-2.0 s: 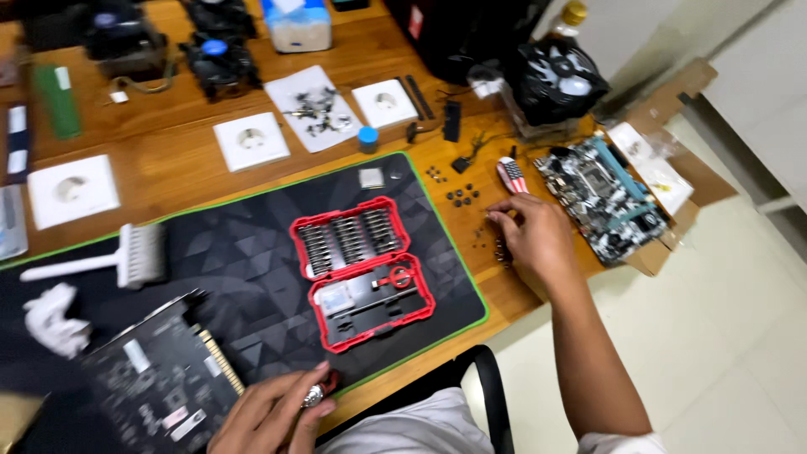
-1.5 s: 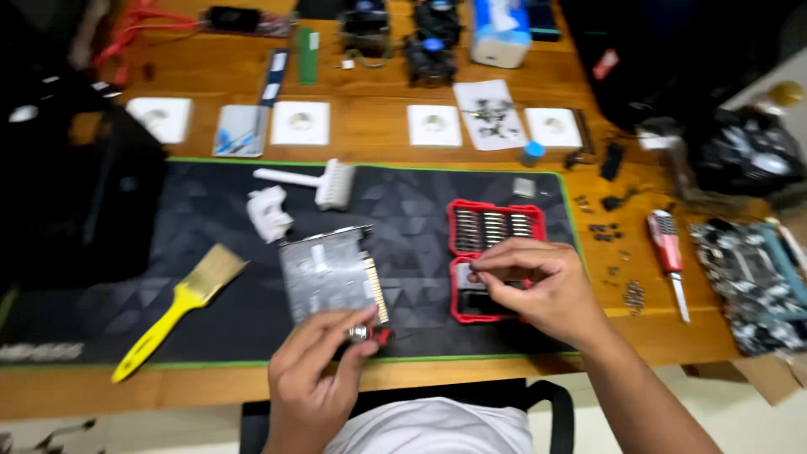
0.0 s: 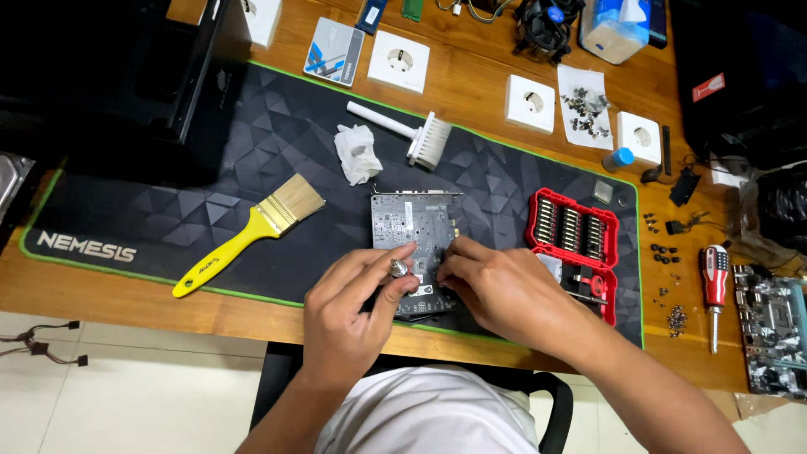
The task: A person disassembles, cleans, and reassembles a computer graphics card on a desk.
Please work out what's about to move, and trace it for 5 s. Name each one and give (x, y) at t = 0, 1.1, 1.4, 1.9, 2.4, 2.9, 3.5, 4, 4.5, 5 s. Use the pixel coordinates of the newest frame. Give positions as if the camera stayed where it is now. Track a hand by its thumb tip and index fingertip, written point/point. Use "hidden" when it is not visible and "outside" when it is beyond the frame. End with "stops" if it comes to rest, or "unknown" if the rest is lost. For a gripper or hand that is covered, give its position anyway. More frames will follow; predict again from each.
red and black screwdriver: (401, 270) (396, 266) (447, 270) (547, 273) (515, 279) (505, 285) (488, 290) (457, 281) stops
left hand: (413, 274)/(413, 249) (387, 264)/(391, 238) (421, 260)/(425, 248) (446, 308)/(434, 249) (442, 304)/(430, 270) (442, 303)/(431, 273) (442, 301)/(431, 259) (439, 308)/(418, 243) stops
right hand: (450, 278)/(447, 278) (447, 279)/(442, 272) (455, 320)/(449, 247) (535, 279)/(544, 261) (493, 292)/(502, 273) (486, 302)/(498, 280) (477, 313)/(493, 293) (461, 301)/(482, 281) (443, 306)/(498, 292) (442, 304)/(489, 292)

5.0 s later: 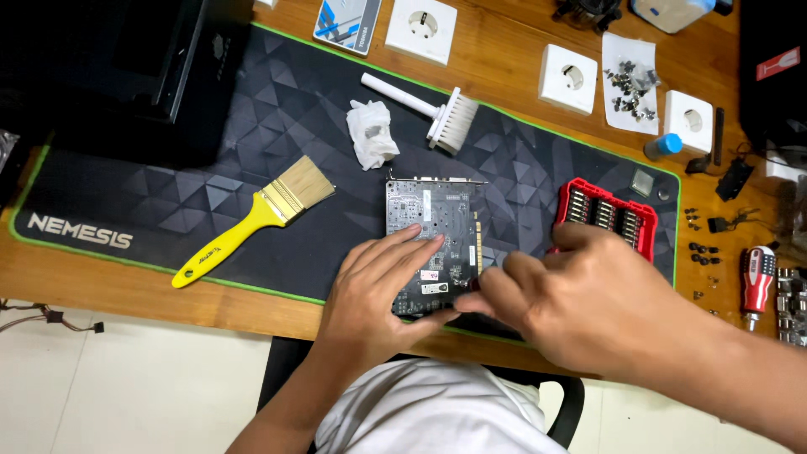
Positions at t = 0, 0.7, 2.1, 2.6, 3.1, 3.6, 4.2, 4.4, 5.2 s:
left hand: (458, 308)/(441, 242) (460, 310)/(442, 243) (459, 307)/(403, 212) stops
right hand: (464, 312)/(518, 302) (526, 308)/(498, 287) (506, 345)/(484, 306) (516, 353)/(485, 301) (518, 352)/(487, 296) (513, 352)/(481, 298) (503, 301)/(505, 291) (498, 318)/(491, 292) (497, 308)/(487, 295)

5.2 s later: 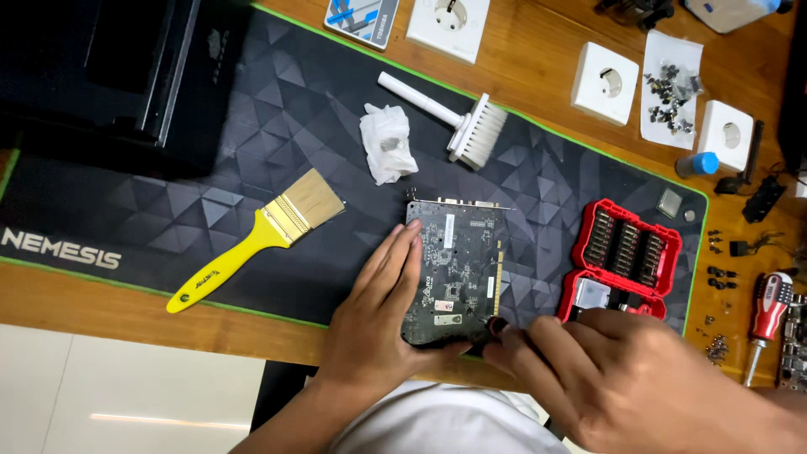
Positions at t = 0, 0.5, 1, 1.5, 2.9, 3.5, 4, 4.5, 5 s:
red and black screwdriver: (499, 328) (501, 334) (501, 332) (502, 337) (528, 331) (508, 327) (496, 335) (508, 322) (503, 319)
right hand: (523, 370)/(510, 349) (532, 372)/(518, 349) (520, 367)/(519, 354) (537, 381)/(512, 362) (523, 350)/(551, 332) (538, 342)/(544, 338) (546, 344)/(569, 364) (511, 332)/(553, 346) (521, 338)/(546, 342)

